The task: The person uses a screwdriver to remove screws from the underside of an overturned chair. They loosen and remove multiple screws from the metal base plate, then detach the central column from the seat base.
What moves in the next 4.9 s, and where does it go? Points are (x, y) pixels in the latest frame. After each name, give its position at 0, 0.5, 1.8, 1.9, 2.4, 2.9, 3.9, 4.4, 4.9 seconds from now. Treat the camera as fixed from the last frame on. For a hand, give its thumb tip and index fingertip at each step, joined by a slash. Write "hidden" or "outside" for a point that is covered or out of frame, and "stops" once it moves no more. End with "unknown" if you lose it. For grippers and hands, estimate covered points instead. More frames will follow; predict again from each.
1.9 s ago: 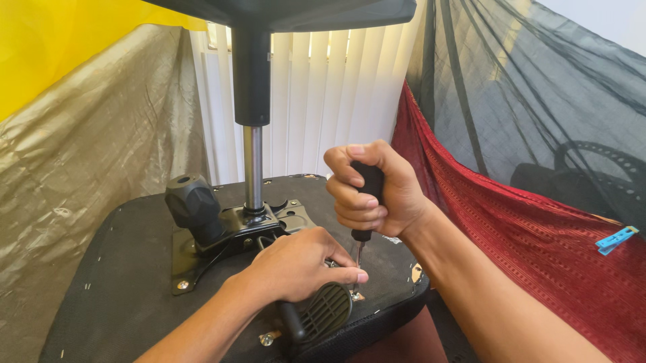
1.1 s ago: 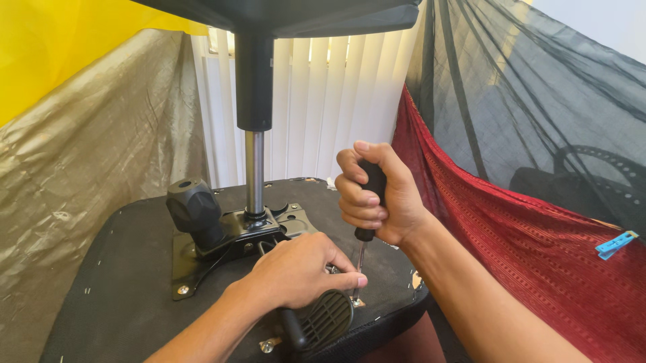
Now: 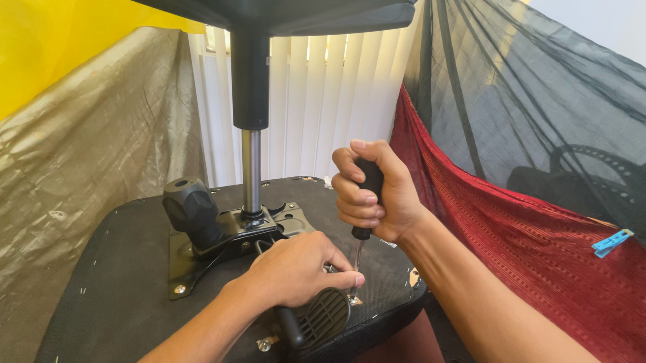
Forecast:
black-handled screwdriver: (363, 217) (366, 219) (370, 218) (366, 219) (369, 219) (369, 220) (405, 224) (437, 245) (455, 233)
left hand: (359, 284)/(350, 283) (360, 286)/(349, 283) (359, 287)/(350, 286) (359, 286)/(353, 285) (358, 284)/(354, 285) (359, 281)/(348, 275) (349, 286)/(343, 250) (347, 289)/(344, 264) (347, 287)/(342, 266)
right hand: (356, 136)/(364, 177) (359, 145)/(361, 176) (362, 134)/(363, 174) (369, 133)/(369, 178) (370, 133)/(368, 171) (378, 126)/(367, 166) (380, 242)/(396, 246) (432, 275)/(434, 272) (418, 273)/(409, 251)

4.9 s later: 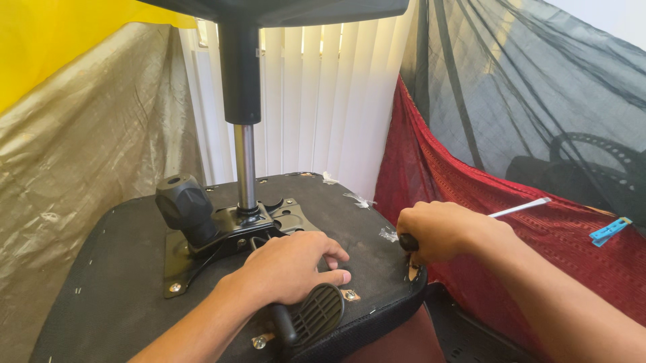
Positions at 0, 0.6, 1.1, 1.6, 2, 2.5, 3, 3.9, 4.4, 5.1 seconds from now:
black-handled screwdriver: (454, 226) (424, 231) (443, 241) (443, 248) (445, 245) (440, 245) (441, 236) (432, 248) (433, 247) (469, 210)
left hand: (345, 281)/(341, 260) (334, 270)/(343, 259) (330, 269)/(341, 259) (332, 271)/(343, 260) (331, 269)/(343, 258) (331, 270)/(342, 259) (332, 269)/(341, 260) (335, 268)/(346, 259) stops
right hand: (418, 266)/(409, 244) (406, 255)/(398, 244) (412, 260)/(411, 251) (416, 267)/(413, 256) (417, 267)/(408, 259) (413, 272)/(413, 258) (404, 257)/(408, 248) (410, 263)/(434, 267) (414, 260)/(433, 269) (420, 145)/(437, 180)

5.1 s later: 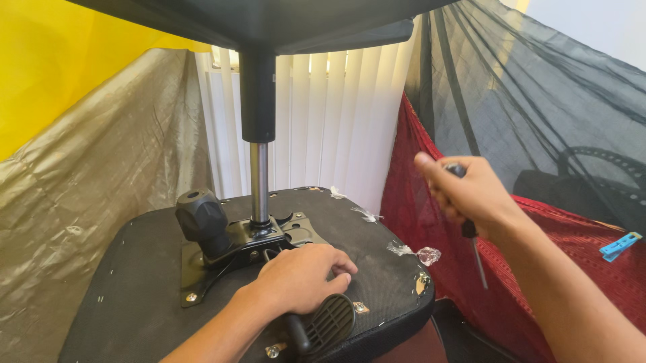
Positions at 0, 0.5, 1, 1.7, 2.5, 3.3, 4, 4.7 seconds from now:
black-handled screwdriver: (467, 222) (450, 198) (456, 209) (455, 209) (449, 206) (444, 207) (432, 204) (450, 204)
left hand: (342, 281)/(348, 273) (343, 281)/(347, 273) (342, 280)/(345, 273) (343, 281)/(346, 274) (343, 280)/(345, 272) (339, 280)/(345, 272) (343, 267)/(344, 260) (341, 267)/(342, 259)
right hand: (419, 160)/(436, 193) (445, 120)/(450, 151) (491, 123)/(463, 161) (518, 121)/(464, 168) (476, 122)/(458, 163) (445, 145)/(449, 155) (436, 152)/(427, 160) (439, 161)/(450, 161)

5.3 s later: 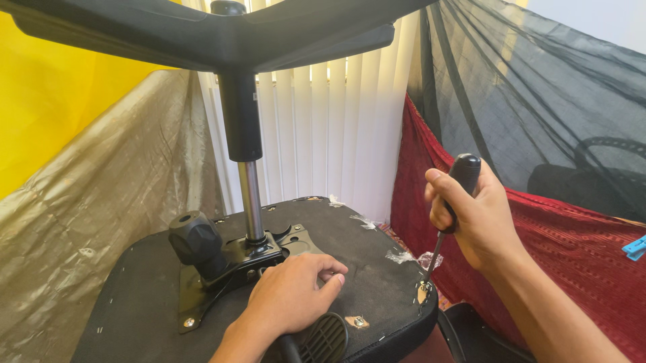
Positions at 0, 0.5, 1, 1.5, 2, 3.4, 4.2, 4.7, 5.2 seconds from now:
right hand: (435, 172)/(447, 171) (468, 158)/(428, 170) (450, 164)/(448, 171) (461, 161)/(439, 171) (449, 164)/(444, 175) (460, 163)/(430, 178) (484, 156)/(440, 172) (488, 154)/(435, 179) (479, 158)/(429, 179)

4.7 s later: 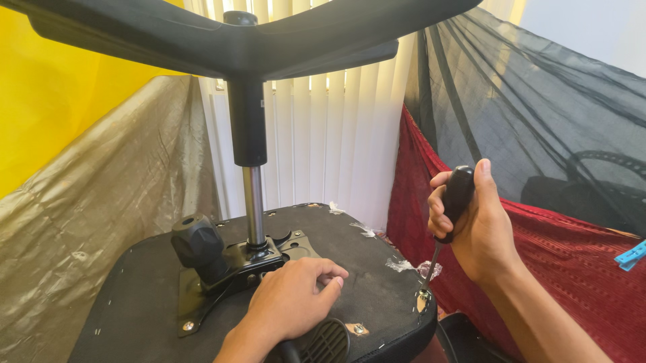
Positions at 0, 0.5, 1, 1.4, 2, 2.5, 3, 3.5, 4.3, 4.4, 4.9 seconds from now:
black-handled screwdriver: (447, 224) (443, 226) (437, 226) (433, 222) (437, 223) (439, 222) (441, 224) stops
right hand: (490, 161)/(437, 184) (481, 165)/(432, 185) (472, 161)/(425, 183) (468, 153)/(422, 177) (473, 157)/(428, 180) (474, 157)/(429, 179) (472, 161)/(436, 180) (478, 159)/(440, 178) (431, 169)/(438, 184) (444, 162)/(434, 185) (428, 175)/(440, 180)

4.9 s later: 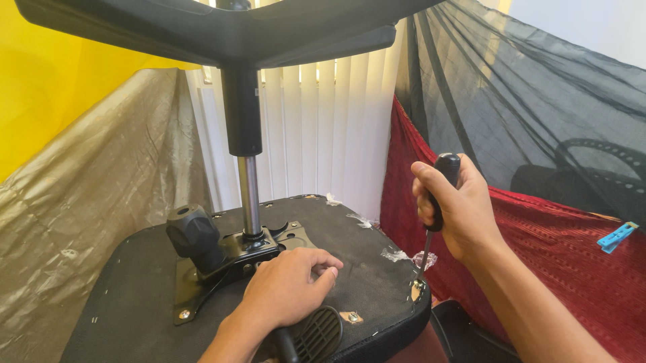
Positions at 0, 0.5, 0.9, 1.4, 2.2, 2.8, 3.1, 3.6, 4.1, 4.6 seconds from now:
right hand: (422, 163)/(435, 169) (428, 159)/(431, 167) (456, 150)/(415, 166) (439, 151)/(432, 168) (453, 153)/(425, 171) (455, 151)/(433, 170) (471, 148)/(438, 172) (451, 151)/(419, 172) (414, 169)/(428, 170) (417, 173)/(424, 173)

